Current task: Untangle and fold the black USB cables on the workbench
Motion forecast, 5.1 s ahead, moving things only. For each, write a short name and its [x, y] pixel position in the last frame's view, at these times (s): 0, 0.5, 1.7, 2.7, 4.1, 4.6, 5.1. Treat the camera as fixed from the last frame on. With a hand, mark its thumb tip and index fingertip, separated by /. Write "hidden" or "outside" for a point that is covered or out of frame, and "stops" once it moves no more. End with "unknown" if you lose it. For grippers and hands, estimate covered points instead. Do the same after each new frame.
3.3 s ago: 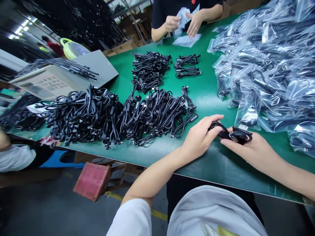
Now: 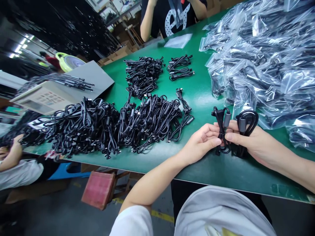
folded black USB cable: [245, 130] [241, 132] [247, 138] [258, 123] [237, 163] [236, 165] [241, 149]
folded black USB cable: [221, 130] [223, 134] [235, 135] [247, 126] [230, 162] [228, 165] [232, 149]
folded black USB cable: [183, 100] [183, 100] [182, 101] [210, 99] [211, 134] [208, 140] [225, 138]
left hand: [226, 142]/[219, 136] [226, 141]/[211, 132] [198, 116]/[195, 106] [204, 112]/[208, 108] [209, 130]/[210, 128] [210, 123]/[202, 136] [209, 127]/[209, 115]
right hand: [224, 138]/[216, 128] [219, 139]/[220, 141] [220, 144]/[225, 143] [232, 116]/[229, 117] [233, 149]/[222, 151] [230, 153]/[220, 155] unknown

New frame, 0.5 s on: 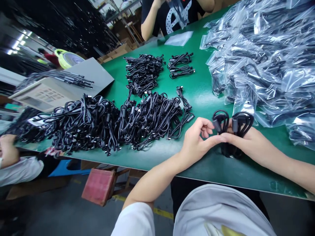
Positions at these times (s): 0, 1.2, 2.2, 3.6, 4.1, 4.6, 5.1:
folded black USB cable: [241, 130] [247, 136] [258, 120] [237, 160] [236, 162] [241, 146] [247, 127]
folded black USB cable: [223, 131] [235, 132] [247, 124] [229, 159] [227, 162] [232, 146] [238, 128]
folded black USB cable: [183, 98] [183, 99] [211, 97] [211, 132] [208, 138] [225, 135] [226, 131]
left hand: [226, 138]/[211, 129] [199, 114]/[195, 104] [205, 110]/[209, 106] [210, 128]/[210, 126] [210, 120]/[202, 134] [209, 124]/[209, 112] [216, 129]/[212, 117]
right hand: [219, 137]/[220, 139] [220, 142]/[225, 140] [232, 114]/[230, 115] [233, 146]/[222, 148] [230, 151]/[220, 153] unknown

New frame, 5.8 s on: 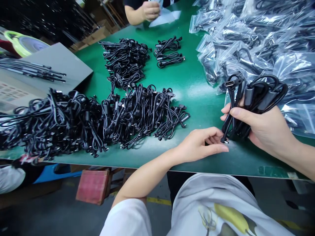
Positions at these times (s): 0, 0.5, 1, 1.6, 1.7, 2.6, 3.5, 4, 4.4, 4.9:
folded black USB cable: [266, 104] [259, 102] [237, 116] [236, 123] [236, 121] [162, 46] hidden hidden hidden hidden
folded black USB cable: [250, 105] [244, 105] [231, 119] [229, 126] [230, 123] [158, 52] hidden hidden hidden hidden
folded black USB cable: [233, 106] [231, 107] [224, 120] [224, 124] [224, 122] [156, 56] hidden hidden hidden hidden
folded black USB cable: hidden hidden [166, 114] [160, 117] [161, 118] [156, 127] [198, 152] [201, 145] [196, 139] [190, 136]
left hand: [233, 150]/[222, 144] [228, 142]/[223, 144] [182, 129]/[172, 112] [158, 129]/[158, 125] [162, 133]/[160, 119] [150, 121]/[166, 125] [197, 161]/[214, 149] [200, 152]/[209, 142] [194, 151]/[190, 121] [190, 149]/[192, 128]
right hand: [227, 109]/[230, 108] [228, 106]/[228, 106] [215, 121]/[213, 112] [217, 121]/[215, 115] [217, 120]/[216, 114] [156, 58]/[160, 47] [207, 127]/[200, 126] [213, 137]/[204, 112] [194, 146]/[195, 140] [199, 151]/[202, 155]

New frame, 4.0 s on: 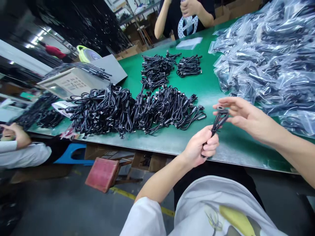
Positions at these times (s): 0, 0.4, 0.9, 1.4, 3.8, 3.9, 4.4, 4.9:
folded black USB cable: [215, 128] [210, 126] [205, 124] [212, 126] [211, 101] [214, 105] [234, 117] [234, 142]
thin black twist tie: hidden hidden [212, 129] [218, 126] [236, 98] [231, 102] [226, 104] [226, 105]
left hand: [214, 131]/[221, 128] [209, 131]/[205, 115] [206, 130]/[207, 119] [208, 134]/[214, 123] [213, 101]/[224, 103] [219, 104]/[227, 105] [235, 119]/[246, 120] [233, 137]/[242, 139]
right hand: [225, 119]/[219, 104] [210, 128]/[209, 128] [212, 133]/[214, 138] [213, 135]/[211, 134] [237, 101]/[234, 99] [234, 102]/[230, 102] [243, 99]/[236, 107] [276, 79]/[276, 89]

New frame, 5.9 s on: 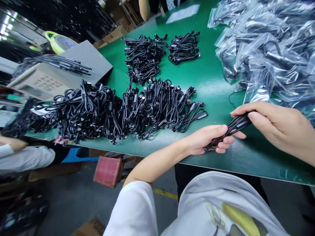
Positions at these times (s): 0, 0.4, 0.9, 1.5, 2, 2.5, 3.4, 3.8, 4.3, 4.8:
folded black USB cable: [228, 131] [224, 124] [214, 114] [246, 130] [214, 101] [218, 114] [218, 109] [217, 109] [217, 112] [215, 107]
thin black twist tie: [231, 98] [231, 98] [231, 98] [231, 98] [231, 98] [236, 100] [230, 93] [228, 95] [226, 97] [222, 103]
left hand: [233, 127]/[246, 138] [228, 122]/[228, 132] [219, 106]/[217, 123] [250, 128]/[243, 144] [218, 107]/[217, 116] [220, 115]/[221, 121] [220, 114]/[221, 110] [220, 113]/[219, 111] [220, 114]/[218, 120] [218, 112]/[219, 102]
right hand: [248, 114]/[235, 116] [239, 119]/[233, 100] [213, 139]/[214, 114] [254, 110]/[247, 109] [260, 94]/[249, 96] [237, 103]/[237, 104] [233, 96]/[228, 94] [232, 98]/[228, 97] [229, 101]/[227, 99] [218, 106]/[217, 106]

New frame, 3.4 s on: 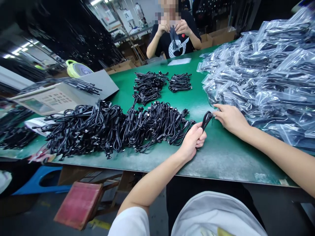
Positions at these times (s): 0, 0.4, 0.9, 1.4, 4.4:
folded black USB cable: [204, 125] [203, 124] [203, 126] [202, 123] [197, 152]
thin black twist tie: [214, 115] [213, 116] [211, 117] [208, 121] [201, 146]
left hand: [205, 127]/[206, 126] [205, 127]/[205, 126] [205, 127]/[205, 133] [204, 126]/[205, 120] [177, 120]/[200, 123]
right hand: [216, 117]/[212, 115] [215, 118]/[212, 117] [213, 120]/[212, 119] [204, 123]/[204, 123] [200, 151]/[209, 158]

